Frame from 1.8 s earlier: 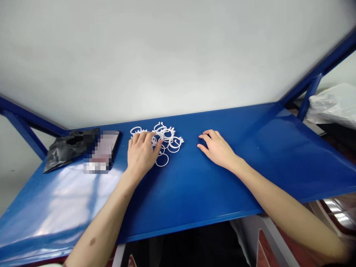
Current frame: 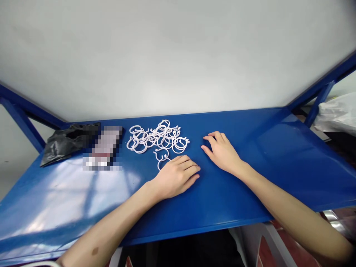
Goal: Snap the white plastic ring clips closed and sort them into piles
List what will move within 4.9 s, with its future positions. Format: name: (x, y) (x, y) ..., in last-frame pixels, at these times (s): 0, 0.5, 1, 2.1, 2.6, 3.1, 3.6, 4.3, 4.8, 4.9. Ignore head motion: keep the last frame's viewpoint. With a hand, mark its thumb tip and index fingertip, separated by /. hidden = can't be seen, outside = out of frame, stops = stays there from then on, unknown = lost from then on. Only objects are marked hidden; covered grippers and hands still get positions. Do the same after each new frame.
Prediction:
white plastic ring clip: (179, 145) (179, 145) (179, 145) (192, 155) (193, 153) (191, 157) (191, 162) (207, 144) (218, 140) (221, 139)
white plastic ring clip: hidden hidden hidden (179, 146) (179, 146) (179, 146) (179, 146) (179, 146) (181, 146) (186, 150)
left hand: (198, 176)/(200, 171) (197, 174)/(201, 170) (177, 149)/(179, 148) (190, 162)/(189, 166) (186, 158)/(186, 152) (190, 159)/(189, 159) (186, 159)/(190, 165) (183, 153)/(182, 149) (183, 153)/(181, 153) (189, 159)/(186, 161)
right hand: (204, 145)/(204, 138) (204, 146)/(204, 138) (203, 147)/(204, 138) (193, 162)/(190, 157) (199, 152)/(194, 149) (197, 159)/(193, 153) (196, 165)/(192, 166) (209, 140)/(206, 139) (204, 146)/(202, 144) (196, 158)/(195, 156)

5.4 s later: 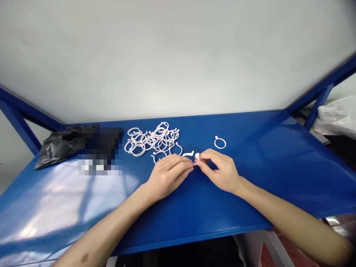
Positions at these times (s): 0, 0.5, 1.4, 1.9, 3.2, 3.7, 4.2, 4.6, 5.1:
white plastic ring clip: (192, 156) (191, 159) (189, 169) (204, 150) (214, 145) (214, 145) (214, 145) hidden hidden
white plastic ring clip: (176, 150) (176, 150) (176, 150) (176, 150) (188, 159) (187, 165) (188, 166) (214, 144) (214, 145)
white plastic ring clip: hidden hidden (161, 165) (161, 165) (161, 165) (161, 165) (161, 165) (161, 165) (169, 171)
white plastic ring clip: (159, 156) (159, 156) (159, 156) (159, 156) (159, 156) (159, 156) (159, 156) (159, 156) (167, 161)
left hand: (191, 168)/(193, 167) (188, 160)/(189, 157) (183, 166)/(191, 170) (179, 158)/(179, 151) (186, 160)/(187, 157) (187, 162)/(187, 164) (190, 164)/(187, 164) (155, 150)/(165, 146) (168, 153)/(170, 152)
right hand: (199, 162)/(198, 162) (197, 163)/(193, 162) (193, 170)/(191, 173) (205, 146)/(202, 145) (194, 164)/(190, 160) (195, 166)/(190, 168) (196, 165)/(190, 166) (216, 139)/(213, 136) (196, 160)/(191, 151)

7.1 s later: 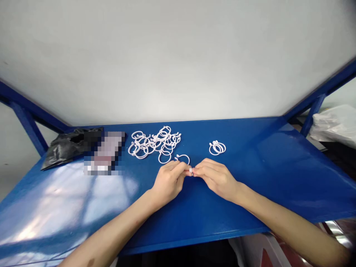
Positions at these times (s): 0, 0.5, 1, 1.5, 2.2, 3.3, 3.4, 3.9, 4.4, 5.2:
white plastic ring clip: (191, 171) (213, 145) (215, 146) (215, 146) (215, 146) hidden hidden hidden hidden hidden
white plastic ring clip: (183, 160) (183, 158) (192, 161) (193, 164) (191, 168) (206, 150) stops
white plastic ring clip: (165, 157) (165, 157) (165, 157) (165, 157) (165, 157) (189, 173) (189, 170) (191, 163) (189, 165) (208, 144)
left hand: (184, 168)/(191, 174) (185, 164)/(184, 164) (188, 169)/(193, 170) (187, 162)/(186, 164) (188, 166)/(189, 167) (186, 166)/(186, 167) (188, 167)/(187, 169) (187, 164)/(185, 157) (185, 161)/(190, 165) (171, 155)/(168, 158)
right hand: (197, 173)/(192, 178) (214, 141)/(211, 140) (195, 162)/(192, 156) (196, 164)/(192, 161) (195, 169)/(188, 168) (192, 169)/(188, 162) (192, 170)/(189, 167) (197, 164)/(194, 157) (195, 168)/(189, 166) (212, 142)/(208, 135)

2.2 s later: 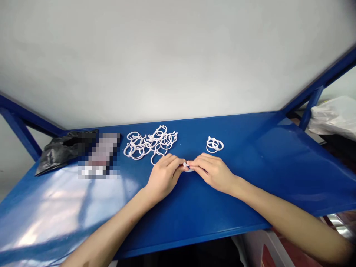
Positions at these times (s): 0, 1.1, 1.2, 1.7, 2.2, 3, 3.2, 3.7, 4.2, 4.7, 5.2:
white plastic ring clip: (187, 167) (202, 148) (202, 148) (202, 148) (202, 148) (202, 148) (202, 148) (202, 148) (202, 148) (202, 148) hidden
white plastic ring clip: (156, 159) (184, 173) (183, 171) (186, 163) (184, 164) (205, 142) (205, 142) (204, 143) (204, 143) (204, 143) hidden
white plastic ring clip: hidden hidden hidden (162, 151) (162, 151) (164, 152) (170, 153) (190, 154) (186, 162) (184, 167) (205, 142)
left hand: (184, 165)/(186, 166) (182, 165)/(182, 166) (184, 167)/(184, 168) (183, 163)/(181, 156) (181, 161)/(187, 164) (167, 155)/(165, 158) (174, 157)/(173, 161) (185, 168)/(190, 165) (180, 159)/(182, 163) (181, 160)/(184, 165) (167, 152)/(166, 153)
right hand: (191, 168)/(185, 167) (189, 168)/(185, 162) (189, 169)/(186, 166) (193, 163)/(190, 156) (192, 167)/(185, 166) (208, 140)/(204, 133) (199, 152)/(193, 145) (193, 163)/(188, 157) (193, 163)/(187, 158) (190, 169)/(186, 169) (207, 140)/(203, 137)

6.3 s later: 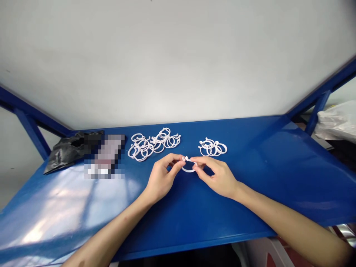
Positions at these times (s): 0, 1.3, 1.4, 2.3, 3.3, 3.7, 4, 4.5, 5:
white plastic ring clip: (189, 165) (212, 147) (212, 147) hidden hidden hidden hidden hidden hidden
left hand: (184, 161)/(185, 161) (180, 156)/(182, 160) (179, 155)/(182, 160) (185, 166)/(186, 169) (186, 170)/(188, 170) (187, 169)/(188, 170) (186, 170)/(188, 171) (180, 168)/(181, 177) (180, 171)/(179, 177)
right hand: (196, 167)/(190, 161) (209, 144)/(207, 143) (209, 145)/(207, 142) (198, 164)/(195, 162) (197, 166)/(195, 164) stops

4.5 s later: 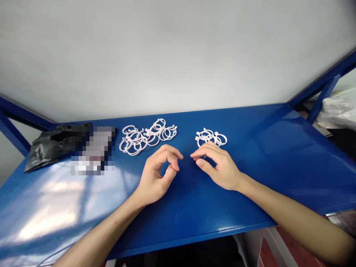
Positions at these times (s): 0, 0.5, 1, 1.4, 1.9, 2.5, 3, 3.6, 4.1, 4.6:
left hand: (176, 162)/(177, 172) (176, 165)/(175, 172) (179, 162)/(185, 166) (181, 165)/(186, 169) (186, 169)/(186, 172) (186, 169)/(186, 173) (186, 170)/(186, 173) (182, 166)/(185, 173) (182, 167)/(185, 174) (166, 145)/(166, 140)

